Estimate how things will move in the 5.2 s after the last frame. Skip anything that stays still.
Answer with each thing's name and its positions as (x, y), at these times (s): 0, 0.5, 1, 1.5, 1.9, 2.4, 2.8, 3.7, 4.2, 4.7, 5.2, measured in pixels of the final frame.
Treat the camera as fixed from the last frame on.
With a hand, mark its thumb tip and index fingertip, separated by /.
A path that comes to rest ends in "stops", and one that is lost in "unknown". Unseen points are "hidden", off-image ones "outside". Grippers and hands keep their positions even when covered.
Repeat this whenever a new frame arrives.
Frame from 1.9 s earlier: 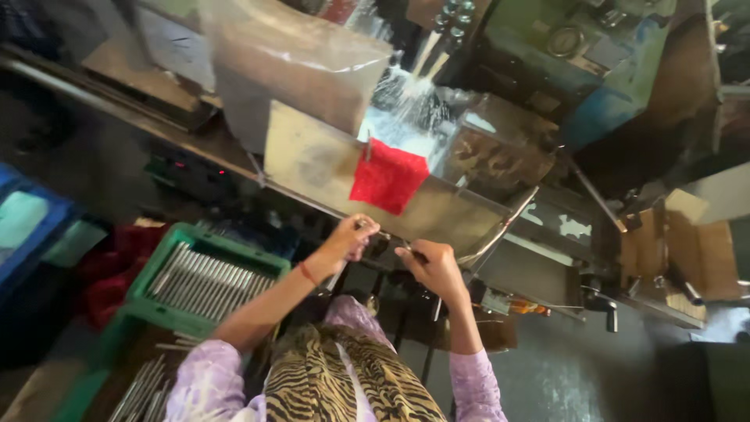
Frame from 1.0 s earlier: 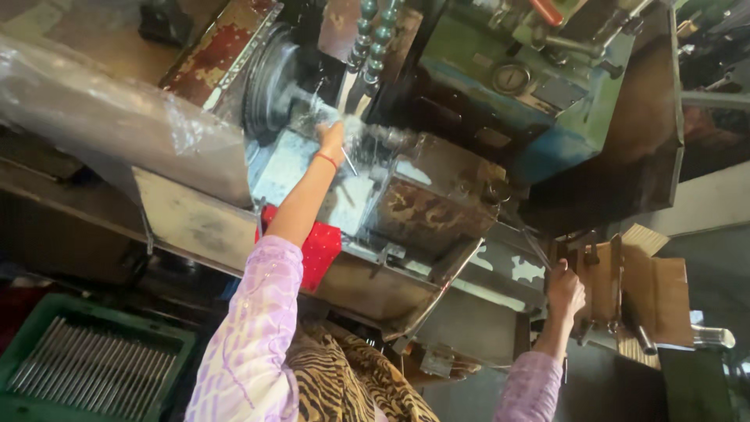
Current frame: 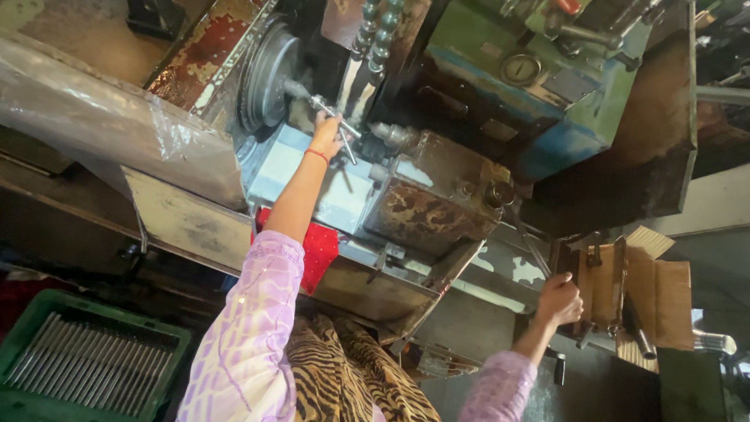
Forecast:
long metal tailstock lever: (531, 246) (535, 233) (534, 235) (520, 233) (520, 239) (543, 253) stops
steel rod: (346, 142) (367, 109) (353, 115) (350, 109) (346, 110) (349, 103) (349, 103) hidden hidden hidden hidden
steel rod: (339, 120) (354, 110) (341, 118) (337, 109) (332, 110) (339, 89) (269, 200) (199, 279) (189, 309) (141, 298) (156, 301)
metal ring clamp with screw: (327, 115) (349, 87) (331, 100) (325, 96) (320, 98) (318, 93) (316, 88) hidden hidden hidden hidden
metal ring clamp with screw: (318, 102) (335, 84) (318, 99) (312, 98) (307, 101) (315, 52) (265, 176) (173, 284) (160, 320) (91, 309) (156, 293)
small flat metal gauge: (380, 261) (380, 261) (380, 261) (380, 261) (380, 261) (380, 261) (380, 261) (194, 304) (186, 331) (323, 261) (415, 200)
left hand: (346, 104)/(336, 96) (367, 95)/(351, 81) (350, 100)/(332, 91) (346, 93)/(322, 80) (341, 94)/(319, 84) (341, 58)/(335, 63) (287, 184)/(280, 196) (155, 267)/(157, 245) (136, 297)/(139, 285) (75, 302)/(94, 300) (177, 291)/(167, 296)
right hand: (570, 268)/(562, 284) (579, 259)/(571, 273) (578, 258)/(567, 273) (555, 256)/(545, 273) (553, 272)/(548, 278) (463, 346)/(451, 347) (474, 323)/(469, 331) (222, 275)/(226, 272) (213, 296)/(227, 297) (347, 241)/(342, 236) (417, 182)/(436, 186)

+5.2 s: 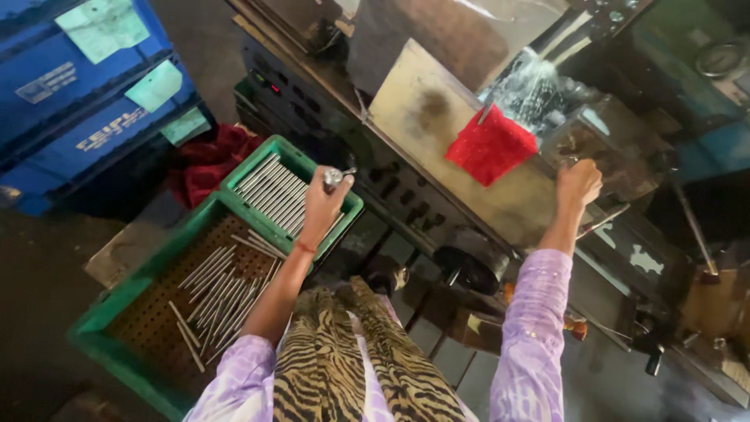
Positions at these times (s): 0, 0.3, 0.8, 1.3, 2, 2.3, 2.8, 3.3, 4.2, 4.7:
steel rod: (330, 183) (336, 186) (330, 205) (326, 209) hidden hidden hidden hidden hidden hidden
steel rod: hidden hidden hidden hidden hidden hidden (326, 229) (366, 220) (368, 234) (380, 246)
metal ring clamp with screw: (333, 177) (338, 182) (331, 203) (325, 206) (427, 235) (423, 250) (382, 221) (374, 212) (373, 228) (385, 238)
metal hex key: hidden hidden (361, 208) hidden hidden hidden hidden hidden (401, 242) (413, 257)
small flat metal gauge: (568, 163) (563, 171) (552, 187) stops
left hand: (349, 180)/(340, 182) (358, 178)/(350, 193) (350, 193)/(344, 211) (340, 194)/(342, 204) (239, 220)/(243, 215) (255, 234)/(256, 235) (334, 215)/(337, 209) (379, 217)/(377, 203) (392, 236)/(385, 229) (402, 249)/(398, 243)
right hand: (561, 157)/(578, 166) (503, 156)/(498, 149) (372, 203)/(364, 213) (351, 206)/(351, 198) (445, 246)/(443, 243) (442, 260)/(441, 257) (406, 232)/(403, 227) (403, 226)/(401, 220) (402, 245)/(405, 239) (408, 264)/(419, 276)

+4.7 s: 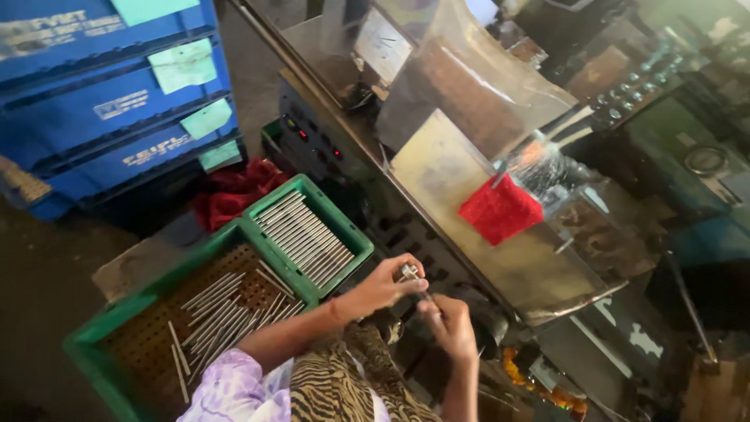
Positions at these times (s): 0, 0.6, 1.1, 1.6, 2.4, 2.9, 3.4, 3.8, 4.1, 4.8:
long metal tailstock lever: (691, 311) (691, 311) (691, 311) (679, 313) (663, 319) stops
steel rod: hidden hidden hidden hidden (513, 149) (518, 153) (525, 165) (522, 170) (508, 163) (512, 161)
steel rod: (403, 279) (418, 295) (425, 270) (531, 198) (524, 173) (528, 168) (550, 161) (547, 165) (532, 159) (540, 157)
metal ring clamp with screw: hidden hidden hidden hidden (501, 137) (503, 135) (520, 141) (512, 150) (495, 147) (494, 149)
metal ring clamp with screw: (409, 272) (428, 279) (456, 247) (544, 173) (531, 156) (524, 146) (547, 139) (535, 146) (519, 144) (524, 142)
metal hex key: (428, 297) (448, 308) (484, 275) hidden hidden hidden hidden hidden hidden hidden
left hand: (425, 285)/(421, 279) (440, 291)/(431, 290) (458, 260)/(451, 260) (544, 173)/(539, 171) (526, 149)/(518, 141) (526, 145)/(521, 139) (546, 149)/(536, 140) (537, 156)/(523, 145) (523, 152)/(505, 138) (526, 146)/(510, 135)
right hand: (423, 303)/(432, 317) (445, 320)/(455, 331) (473, 287)/(486, 302) (703, 326)/(708, 338) (692, 357)/(676, 377) (685, 361)/(670, 377) (696, 361)/(676, 377) (694, 365)/(675, 379) (692, 365)/(675, 379) (677, 360)/(667, 373)

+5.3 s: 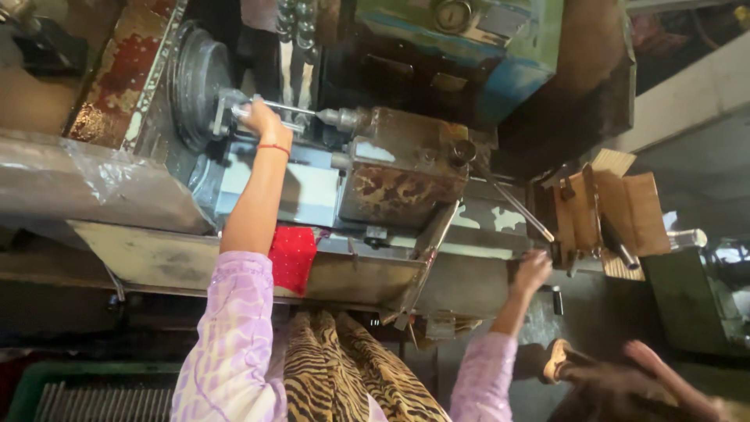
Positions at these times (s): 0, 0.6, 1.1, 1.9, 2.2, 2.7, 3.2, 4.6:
steel rod: (272, 122) (309, 283) (337, 326) (338, 329) (336, 330) (337, 327) (317, 323) (243, 323)
metal ring clamp with screw: (240, 111) (314, 280) (339, 324) (342, 327) (340, 328) (340, 326) (321, 321) (266, 304)
metal hex key: hidden (442, 301) (442, 301) (442, 301) (442, 301) (442, 301) (442, 301) (451, 277)
left hand: (247, 76)/(236, 88) (329, 289)/(317, 291) (361, 320)/(349, 324) (360, 329)/(349, 329) (358, 330)/(345, 326) (361, 327)/(350, 325) (340, 318)/(333, 316) (280, 310)/(262, 299)
right hand: (542, 233)/(533, 238) (438, 297)/(442, 291) (383, 317)/(377, 323) (389, 318)/(384, 319) (376, 319)/(382, 323) (385, 303)/(374, 300) (409, 315)/(395, 305) (453, 261)/(451, 252)

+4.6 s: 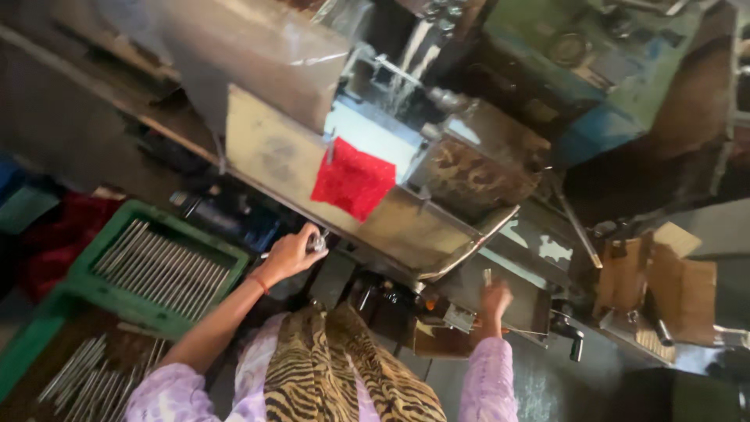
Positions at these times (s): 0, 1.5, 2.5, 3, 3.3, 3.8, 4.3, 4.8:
steel rod: (293, 249) (196, 260) (194, 248) (190, 274) hidden hidden hidden hidden
steel rod: hidden hidden hidden hidden hidden hidden (140, 320) (254, 324)
metal ring clamp with screw: (316, 241) (195, 256) (196, 244) (290, 215) (326, 261) (326, 301) (291, 308) (277, 284)
left hand: (327, 251)/(315, 236) (221, 248)/(215, 262) (206, 225)/(210, 248) (187, 250)/(188, 255) (129, 271)/(139, 271) (167, 306)/(150, 317) (145, 287)/(147, 284) (275, 300)/(279, 271)
right hand: (490, 272)/(490, 264) (229, 296)/(230, 298) (230, 239)/(230, 234) (313, 228)/(316, 226) (345, 276)/(346, 272) (343, 316)/(343, 311) (308, 322)/(309, 316) (307, 297)/(302, 290)

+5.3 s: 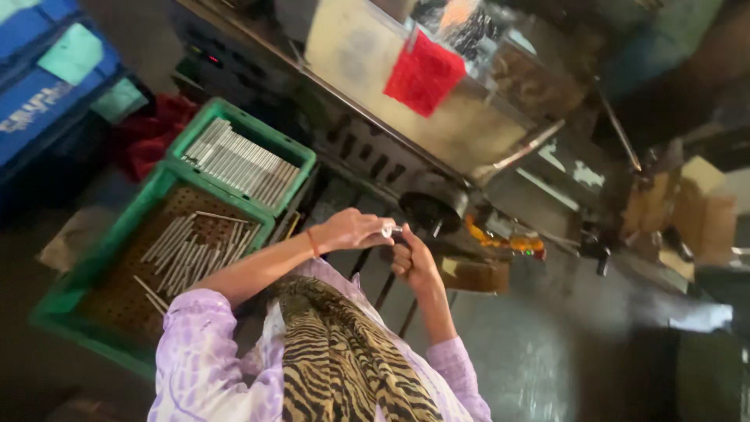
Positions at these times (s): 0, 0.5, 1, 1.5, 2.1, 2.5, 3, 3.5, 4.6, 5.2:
long metal tailstock lever: (619, 131) (619, 131) (619, 131) (619, 131) (619, 131) (619, 131) (611, 142) (599, 155) stops
steel rod: hidden hidden hidden hidden hidden hidden (458, 0) (458, 0) (462, 21) (456, 19)
steel rod: (373, 233) (383, 259) (423, 262) (400, 249) (350, 211) (359, 135) (452, 48) (444, 53) (451, 47) (456, 31)
metal ring clamp with screw: (389, 230) (414, 236) (431, 259) (423, 224) (377, 181) (367, 130) (447, 17) hidden hidden (440, 11)
metal ring clamp with screw: hidden hidden hidden hidden hidden hidden outside outside (444, 4) (438, 4)
metal hex key: hidden hidden (447, 274) (443, 248) (401, 201) (470, 176) hidden hidden hidden hidden
left hand: (388, 242)/(391, 222) (420, 245)/(417, 245) (445, 273)/(439, 261) (436, 236)/(432, 230) (382, 187)/(381, 185) (374, 140)/(369, 128) (469, 8)/(456, 10) (454, 11)/(445, 9) (463, 9)/(456, 7) (460, 16)/(446, 7)
right hand: (407, 222)/(399, 240) (432, 254)/(434, 256) (454, 281)/(448, 273) (447, 268)/(448, 268) (398, 210)/(410, 219) (467, 171)/(472, 176) (641, 147)/(643, 162) (632, 170)/(623, 188) (640, 169)/(628, 188) (639, 171)/(623, 191)

